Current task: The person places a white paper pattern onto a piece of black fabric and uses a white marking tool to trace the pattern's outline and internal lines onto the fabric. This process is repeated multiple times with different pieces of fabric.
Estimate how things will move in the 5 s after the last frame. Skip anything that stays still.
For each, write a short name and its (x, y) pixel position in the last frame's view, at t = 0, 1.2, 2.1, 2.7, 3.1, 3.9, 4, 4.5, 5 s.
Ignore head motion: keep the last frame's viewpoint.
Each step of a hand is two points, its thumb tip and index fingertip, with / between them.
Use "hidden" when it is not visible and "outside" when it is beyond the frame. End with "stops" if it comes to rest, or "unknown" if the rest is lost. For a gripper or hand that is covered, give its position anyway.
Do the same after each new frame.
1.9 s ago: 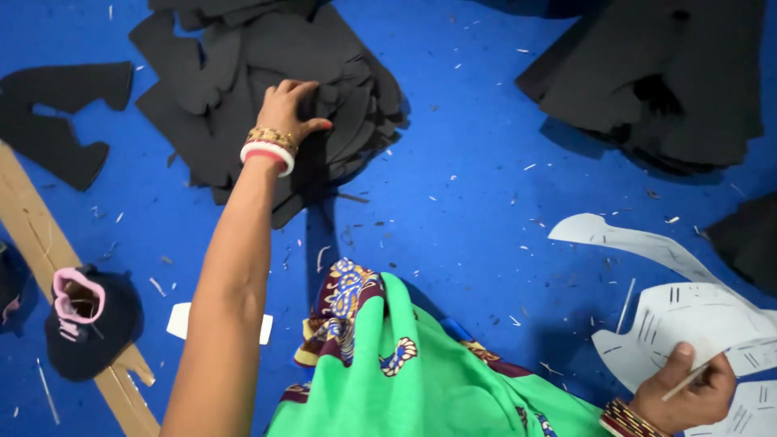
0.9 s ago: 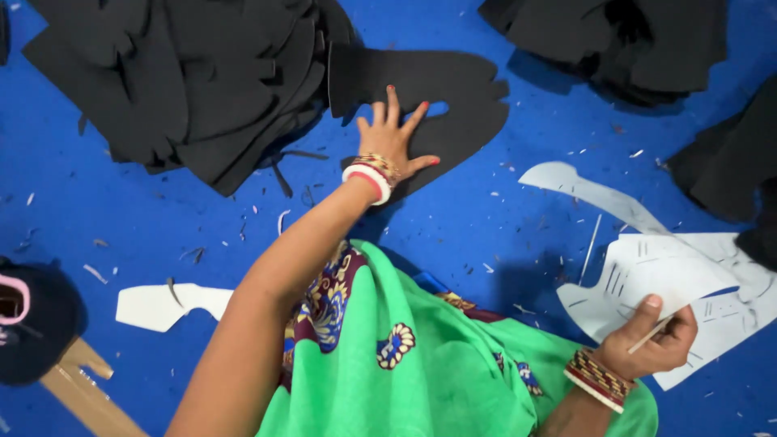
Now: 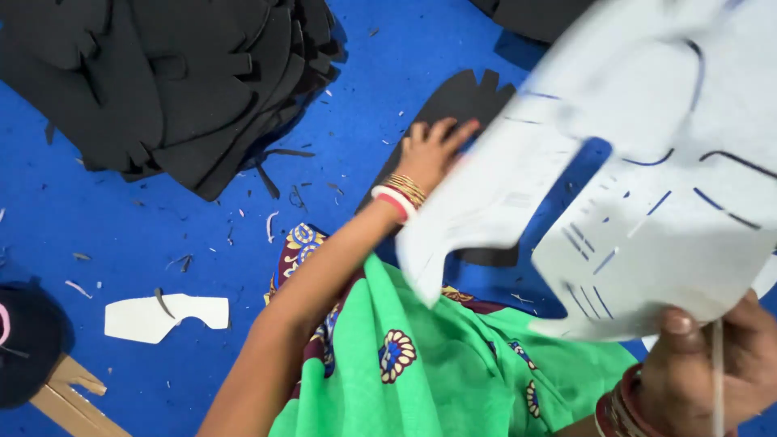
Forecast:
white paper shoe pattern: (631, 158) (473, 160) (483, 164) (479, 169) stops
thin white marking pen: (717, 376) (526, 221) (524, 223) (524, 224) (523, 199) (522, 142) (527, 139) (532, 145) (536, 140)
left hand: (468, 161)/(466, 126) (402, 167)/(403, 146) (477, 168)/(494, 138) (479, 189)/(487, 140) (472, 196)/(482, 141) stops
right hand: (671, 303)/(686, 288) (517, 204)/(534, 189) (518, 208)/(535, 191) (512, 206)/(532, 194) (540, 179)/(546, 164) (500, 143)/(502, 142) (509, 140)/(510, 140) (506, 144)/(506, 144) (515, 141)/(516, 141)

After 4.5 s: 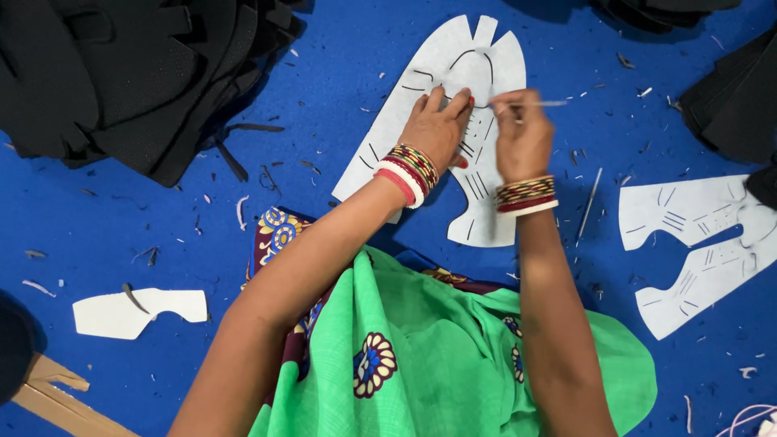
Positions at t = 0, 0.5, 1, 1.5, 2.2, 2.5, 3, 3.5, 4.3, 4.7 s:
thin white marking pen: (529, 103) (535, 97) (574, 90) (524, 46) (520, 58) (489, 45) (481, 43) (497, 51) (452, 63) (463, 51)
right hand: (500, 103)/(500, 102) (510, 98)/(511, 98) (539, 89)/(543, 88) (494, 49)/(497, 47) (489, 64)/(491, 61) (462, 56)/(463, 54) (458, 58)/(460, 53) (466, 64)/(469, 61) (442, 83)/(445, 81) (444, 66)/(446, 65)

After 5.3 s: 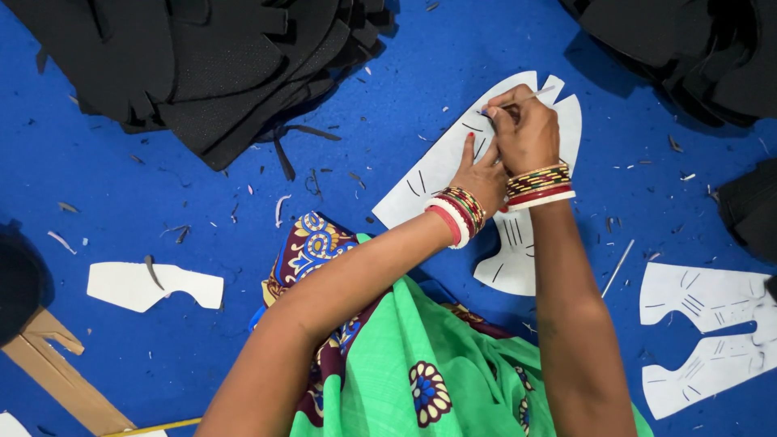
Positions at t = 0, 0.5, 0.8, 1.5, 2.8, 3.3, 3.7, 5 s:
white paper shoe pattern: (498, 170) (500, 172) (504, 176) (496, 172) outside (755, 293) (744, 288) (518, 173)
thin white marking pen: (520, 101) (522, 117) (575, 122) (536, 243) (770, 414) (755, 397) (743, 385) (590, 234)
black fabric shoe upper: hidden hidden hidden hidden outside outside (442, 49) (510, 216)
left hand: (505, 201)/(518, 168) (507, 208)/(513, 168) (503, 207)/(520, 152) (455, 133)/(438, 97) outside (306, 82)/outside (521, 33)/outside (431, 126)/(445, 145)
right hand: (492, 107)/(495, 105) (503, 126)/(502, 124) (554, 109)/(549, 106) (505, 225)/(564, 217) (774, 385)/outside outside outside/(767, 336) (568, 221)/(585, 203)

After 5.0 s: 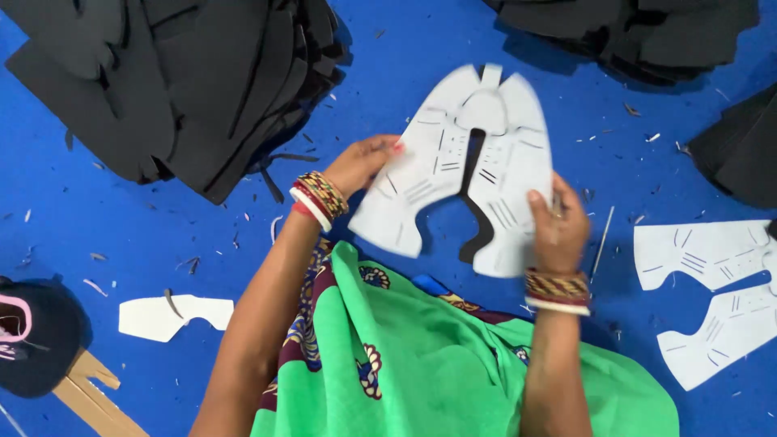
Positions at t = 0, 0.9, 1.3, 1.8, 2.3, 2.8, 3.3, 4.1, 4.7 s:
thin white marking pen: (556, 204) (525, 216) (524, 216) (524, 216) (520, 221) (518, 235) (537, 171) (508, 140) (510, 141)
left hand: (382, 131)/(406, 147) (406, 177)/(398, 147) (407, 175)/(400, 143) (453, 156)/(481, 125) (467, 162)/(479, 132) (468, 174)/(476, 131) (464, 186)/(474, 131) stops
right hand: (531, 195)/(547, 175) (520, 197)/(540, 178) (521, 198)/(539, 181) (520, 198)/(538, 180) (515, 201)/(533, 186) (513, 226)/(527, 204) (509, 159)/(508, 150) (488, 140)/(489, 138) (501, 139)/(498, 138)

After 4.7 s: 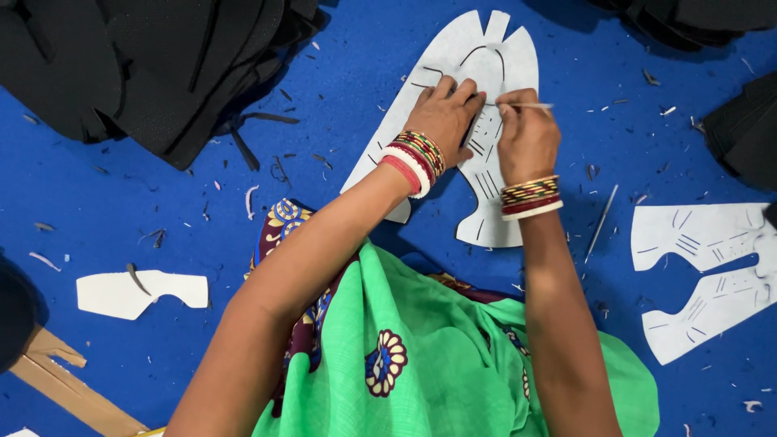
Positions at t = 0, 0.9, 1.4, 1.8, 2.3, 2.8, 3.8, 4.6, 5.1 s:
white paper shoe pattern: (474, 125) (474, 123) (475, 123) (474, 118) (476, 119) (475, 119) (464, 115) stops
thin white marking pen: (520, 106) (567, 94) (553, 53) (530, 47) (529, 47) (509, 30) (540, 73) (536, 68) (469, 53)
left hand: (465, 154)/(482, 91) (466, 154)/(481, 92) (466, 153)/(481, 92) (467, 151)/(482, 88) (468, 153)/(482, 89) (470, 152)/(483, 88) (419, 183)/(414, 126) (417, 169)/(416, 134) (422, 140)/(435, 114)
right hand: (510, 102)/(507, 100) (540, 97)/(542, 95) (521, 55)/(522, 53) (507, 47)/(508, 46) (497, 53)/(497, 50) (489, 39)/(489, 36) (508, 62)/(509, 58) (501, 59)/(504, 56) (445, 59)/(443, 57)

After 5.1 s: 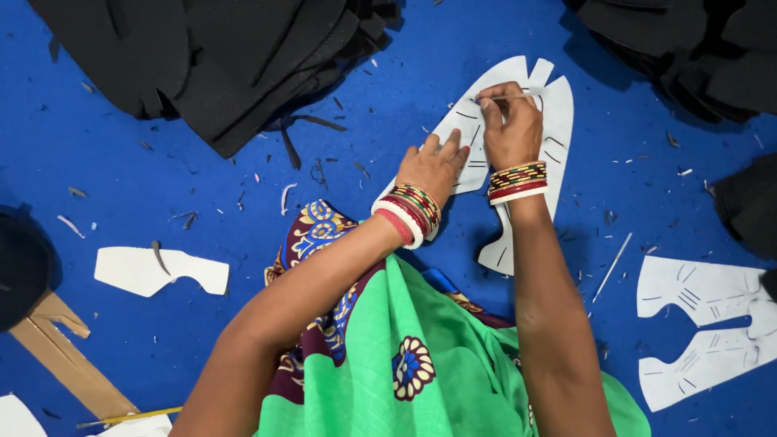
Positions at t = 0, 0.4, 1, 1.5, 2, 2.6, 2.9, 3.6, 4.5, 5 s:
white paper shoe pattern: (488, 152) (488, 153) (490, 151) (491, 152) (500, 150) (627, 266) (621, 246) (628, 253) (630, 266) (692, 311)
thin white marking pen: (510, 97) (515, 103) (528, 109) (531, 115) (537, 200) (664, 346) (644, 328) (655, 330) (660, 337) (713, 400)
black fabric shoe upper: hidden hidden hidden hidden hidden (505, 133) (653, 96) outside stops
black fabric shoe upper: hidden hidden hidden hidden hidden outside outside outside (635, 52) (532, 145)
left hand: (449, 168)/(464, 146) (449, 168)/(465, 146) (450, 168)/(465, 146) (449, 167)/(466, 142) (442, 169)/(465, 143) (463, 143)/(468, 120) (653, 101)/(699, 65) outside (533, 192)/(521, 67) (515, 177)/(531, 121)
right hand: (487, 99)/(485, 96) (495, 106)/(492, 105) (507, 111)/(505, 108) (514, 123)/(514, 121) (533, 184)/(568, 181) (666, 315)/(672, 314) (653, 299)/(664, 301) (653, 308)/(661, 309) (672, 311)/(686, 307) (720, 367)/(754, 365)

